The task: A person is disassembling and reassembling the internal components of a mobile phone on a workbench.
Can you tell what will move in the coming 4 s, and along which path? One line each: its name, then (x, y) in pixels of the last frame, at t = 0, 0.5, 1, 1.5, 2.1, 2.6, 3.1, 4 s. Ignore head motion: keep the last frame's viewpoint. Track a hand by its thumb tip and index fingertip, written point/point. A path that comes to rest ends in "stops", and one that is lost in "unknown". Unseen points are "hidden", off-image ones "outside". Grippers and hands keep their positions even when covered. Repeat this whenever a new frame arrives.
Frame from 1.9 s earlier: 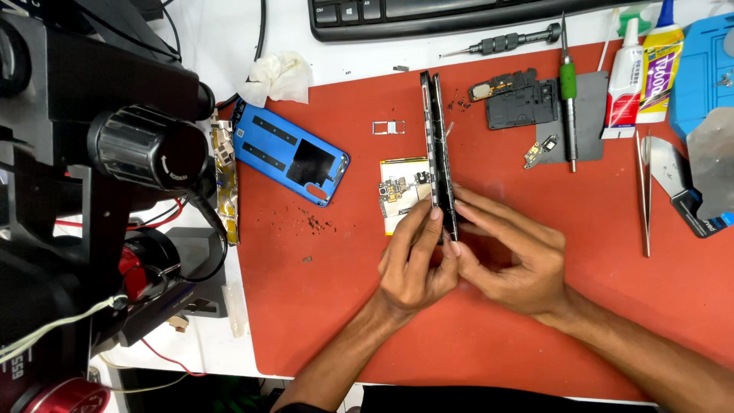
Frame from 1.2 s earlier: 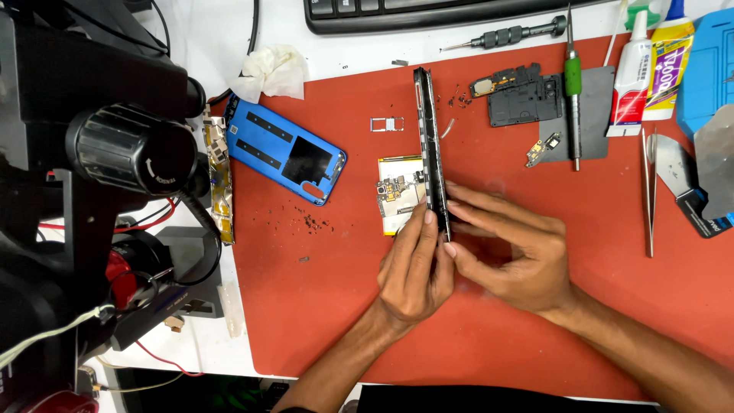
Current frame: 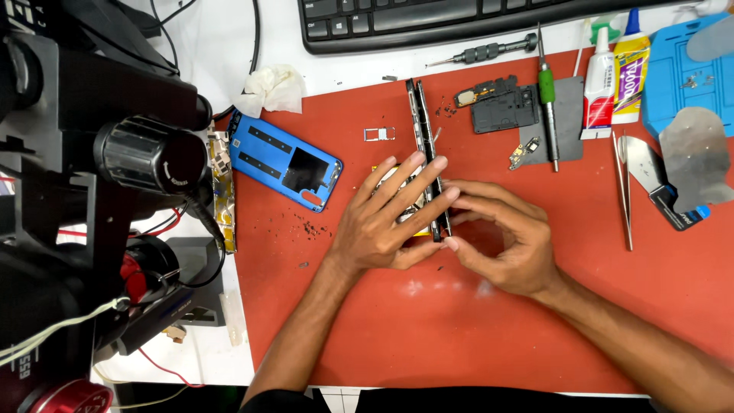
metal tweezers: (624, 190) (624, 187) (624, 185) (490, 282) (464, 270) (463, 259) (458, 254) (459, 253)
left hand: (451, 244)/(460, 196) (454, 238)/(452, 193) (450, 239)/(451, 190) stops
right hand: (445, 238)/(452, 198) (564, 160)/(576, 162) (598, 188)/(638, 169) (492, 281)/(487, 257) (458, 280)/(462, 258) (458, 267)/(462, 250) (454, 264)/(456, 246) (455, 261)/(455, 242)

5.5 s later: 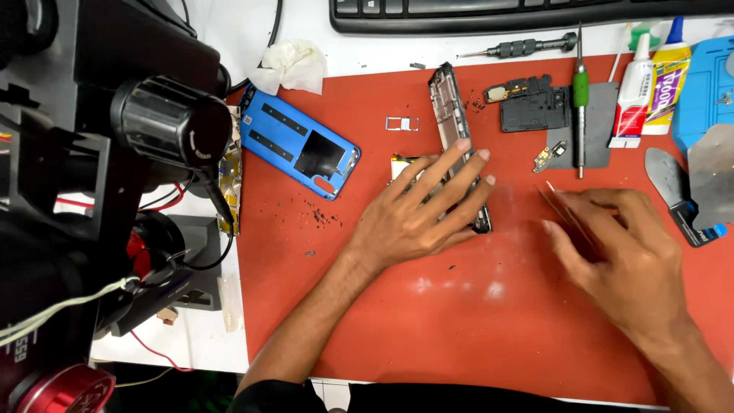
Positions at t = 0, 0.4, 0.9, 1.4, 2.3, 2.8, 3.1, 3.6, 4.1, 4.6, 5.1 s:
phone screen and frame assembly: (460, 145) (469, 135) (481, 131) (462, 165) (491, 209) (476, 189) (539, 162) (567, 152) (571, 158) (557, 186) (558, 200)
metal tweezers: (572, 219) (577, 221) (584, 224) (591, 227) stops
left hand: (492, 225)/(485, 183) (504, 208)/(509, 171) (468, 206)/(426, 153) (467, 207)/(464, 177) (445, 267)/(447, 202) (462, 198)/(445, 175) (539, 163)/(523, 150) (568, 140)/(541, 158) (577, 159)/(567, 83) (573, 140)/(566, 95) (576, 140)/(568, 112)
right hand: (549, 215)/(562, 189) (492, 229)/(499, 183) (532, 210)/(526, 169) (514, 239)/(507, 202) (526, 255)/(518, 261) (501, 268)/(563, 225) (568, 144)/(609, 78) (597, 130)/(611, 105) (601, 134)/(619, 119) (595, 140)/(616, 100) (606, 133)/(609, 116)

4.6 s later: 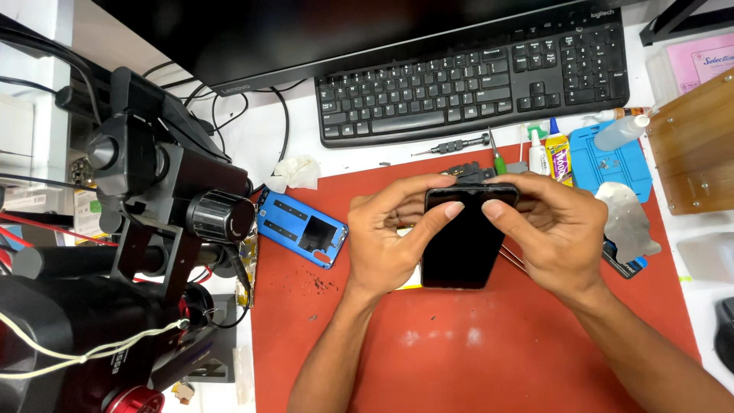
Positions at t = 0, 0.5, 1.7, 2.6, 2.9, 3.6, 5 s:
phone screen and frame assembly: (466, 235) (470, 245) (476, 215) (502, 185) (500, 189) (473, 197) (468, 222)
left hand: (456, 205)/(448, 181) (458, 205)/(452, 190) (459, 225)/(436, 233) (438, 203)/(418, 158) (428, 196)/(422, 179) (427, 208)/(413, 200) (442, 223)/(429, 213)
right hand: (488, 204)/(494, 179) (495, 199)/(496, 189) (500, 202)/(501, 148) (558, 151)/(568, 157) (564, 157)/(570, 153) (529, 168)/(554, 125) (490, 222)/(494, 215)

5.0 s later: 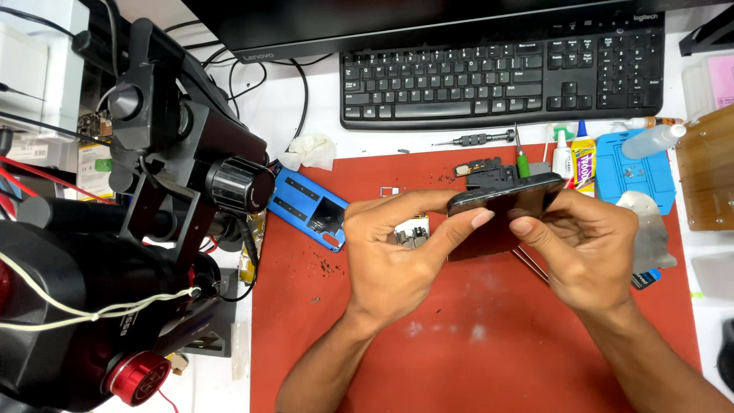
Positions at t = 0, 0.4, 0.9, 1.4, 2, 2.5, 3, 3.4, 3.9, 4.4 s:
phone screen and frame assembly: (500, 216) (507, 219) (527, 218) (529, 209) (528, 206) (502, 241) (466, 254) (465, 276) (474, 275) (468, 275)
narrow black speaker module: (477, 168) (477, 168) (477, 168) (477, 168) (477, 168) (477, 168) (477, 168) (466, 195) (470, 188) (470, 180)
black plastic motherboard cover: (491, 179) (491, 179) (491, 179) (491, 179) (491, 179) (491, 179) (491, 179) (491, 179) (494, 202) (493, 200)
left hand: (483, 212)/(467, 201) (491, 219)/(482, 212) (532, 254)/(496, 200) (497, 226)/(489, 218) (483, 231)/(485, 202) (457, 214)/(472, 212) (428, 216)/(450, 201) (454, 216)/(459, 197) (486, 213)/(484, 172) (483, 200)/(480, 155)
right hand: (517, 219)/(521, 212) (514, 227)/(525, 185) (562, 218)/(578, 207) (607, 198)/(611, 189) (544, 206)/(560, 193) (491, 236)/(515, 249) (448, 308)/(454, 310) (456, 332)/(450, 333) (468, 326)/(465, 334) (456, 330)/(462, 342)

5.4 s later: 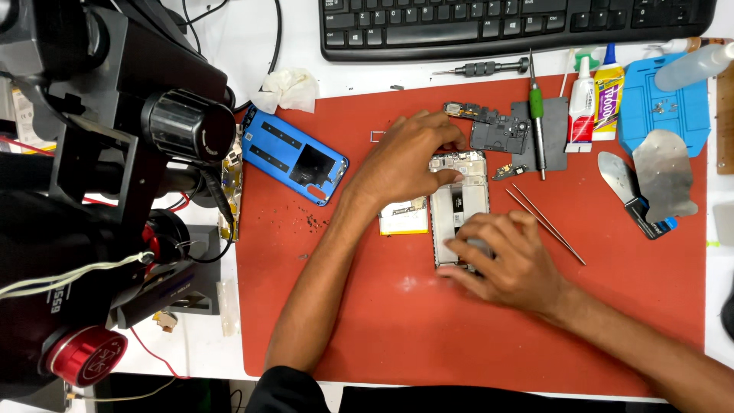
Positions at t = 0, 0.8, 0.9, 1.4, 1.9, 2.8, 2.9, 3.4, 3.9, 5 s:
phone screen and frame assembly: (461, 211) (473, 214) (475, 217) (467, 249) (474, 241) (470, 237) stops
metal tweezers: (547, 225) (547, 225) (547, 225) (547, 225) (580, 204) (599, 192) stops
left hand: (453, 182)/(460, 152) (428, 145)/(438, 125) (424, 150)/(434, 129) (448, 211)/(446, 190) (494, 276)/(489, 212) (497, 225)/(433, 181) (485, 228)/(429, 184) (445, 231)/(457, 165) (440, 228)/(454, 168) (420, 201)/(431, 166)
right hand: (434, 284)/(446, 251) (469, 258)/(476, 187) (482, 263)/(478, 192) (518, 263)/(460, 239) (553, 203)/(556, 198) (493, 198)/(494, 176) (488, 209)/(491, 162) (483, 215)/(482, 178) (488, 209)/(484, 177) (461, 194)/(459, 189)

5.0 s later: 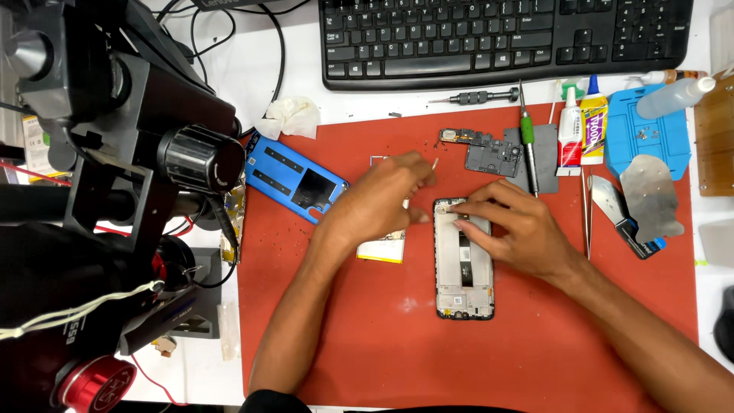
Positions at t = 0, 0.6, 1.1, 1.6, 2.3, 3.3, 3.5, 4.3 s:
small charging circuit board: hidden hidden hidden (503, 189) (468, 168) (451, 198) (452, 199) (464, 181)
left hand: (418, 224)/(428, 191) (364, 184)/(373, 177) (356, 177)/(362, 171) (398, 170)/(400, 172) (463, 195)/(466, 181) (434, 202)/(443, 198) (434, 198)/(446, 196) (458, 200)/(461, 190)
right hand: (457, 218)/(455, 213) (430, 200)/(426, 196) (430, 175)/(424, 167) (518, 193)/(515, 187) (471, 180)/(466, 173) (467, 201)/(456, 193) (469, 201)/(461, 192) (475, 183)/(478, 165)

